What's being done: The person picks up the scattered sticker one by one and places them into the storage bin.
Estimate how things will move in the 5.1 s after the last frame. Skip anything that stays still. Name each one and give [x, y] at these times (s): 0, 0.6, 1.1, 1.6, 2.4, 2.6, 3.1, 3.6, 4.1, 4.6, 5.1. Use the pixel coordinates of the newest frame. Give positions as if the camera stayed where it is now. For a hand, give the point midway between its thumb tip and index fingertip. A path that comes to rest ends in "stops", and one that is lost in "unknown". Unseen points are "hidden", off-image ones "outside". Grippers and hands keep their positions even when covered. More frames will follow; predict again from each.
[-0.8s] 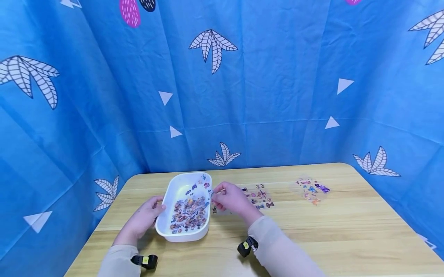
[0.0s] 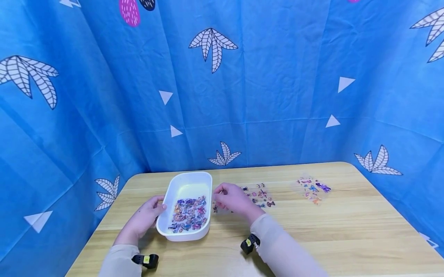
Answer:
clear sticker sheet with small dark figures: [224, 201] [224, 201] [224, 201] [227, 200] [232, 198] [233, 198] [232, 190] [234, 184] [232, 175] [217, 179] [202, 193]
right hand: [211, 197] [232, 192] [234, 190] [235, 192] [244, 194] [245, 193] [244, 187] [244, 181] [245, 174] [231, 182] [216, 194]

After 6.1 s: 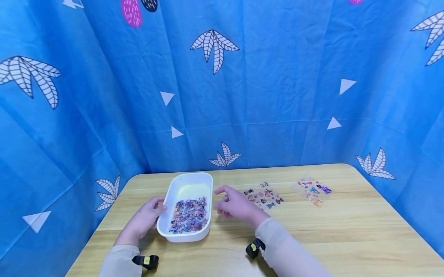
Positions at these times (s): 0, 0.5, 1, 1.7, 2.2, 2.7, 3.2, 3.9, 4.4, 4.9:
clear sticker sheet with red and pink figures: [264, 197] [264, 197] [264, 197] [269, 193] [270, 195] [265, 194] [263, 195] [260, 194] [258, 190] [251, 183]
right hand: [212, 199] [228, 193] [253, 187] [265, 183] [268, 186] [270, 189] [268, 189] [268, 192] [267, 189] [261, 179]

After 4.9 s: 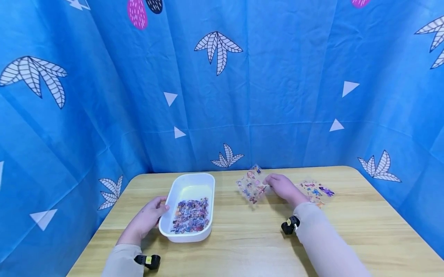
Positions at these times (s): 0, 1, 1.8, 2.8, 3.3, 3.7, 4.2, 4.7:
clear sticker sheet with red and pink figures: [253, 185] [217, 186] [203, 197] [191, 215] stops
right hand: [263, 181] [226, 186] [215, 197] [215, 199] [225, 194] [238, 186] [257, 183] [285, 180]

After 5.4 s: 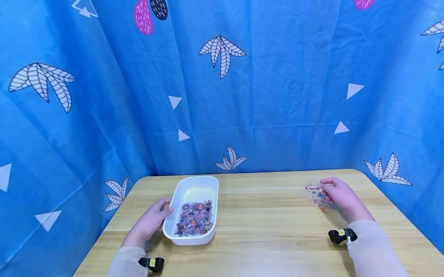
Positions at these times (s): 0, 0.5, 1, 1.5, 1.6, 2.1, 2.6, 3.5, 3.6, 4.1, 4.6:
clear sticker sheet with bright multicolored figures: [322, 196] [322, 196] [322, 196] [321, 197] [320, 197] [318, 191] [315, 192] [293, 186] [288, 184] [264, 189] [240, 192]
right hand: [319, 183] [329, 188] [335, 189] [332, 196] [332, 197] [330, 198] [328, 195] [309, 183] [305, 182] [281, 185] [254, 188]

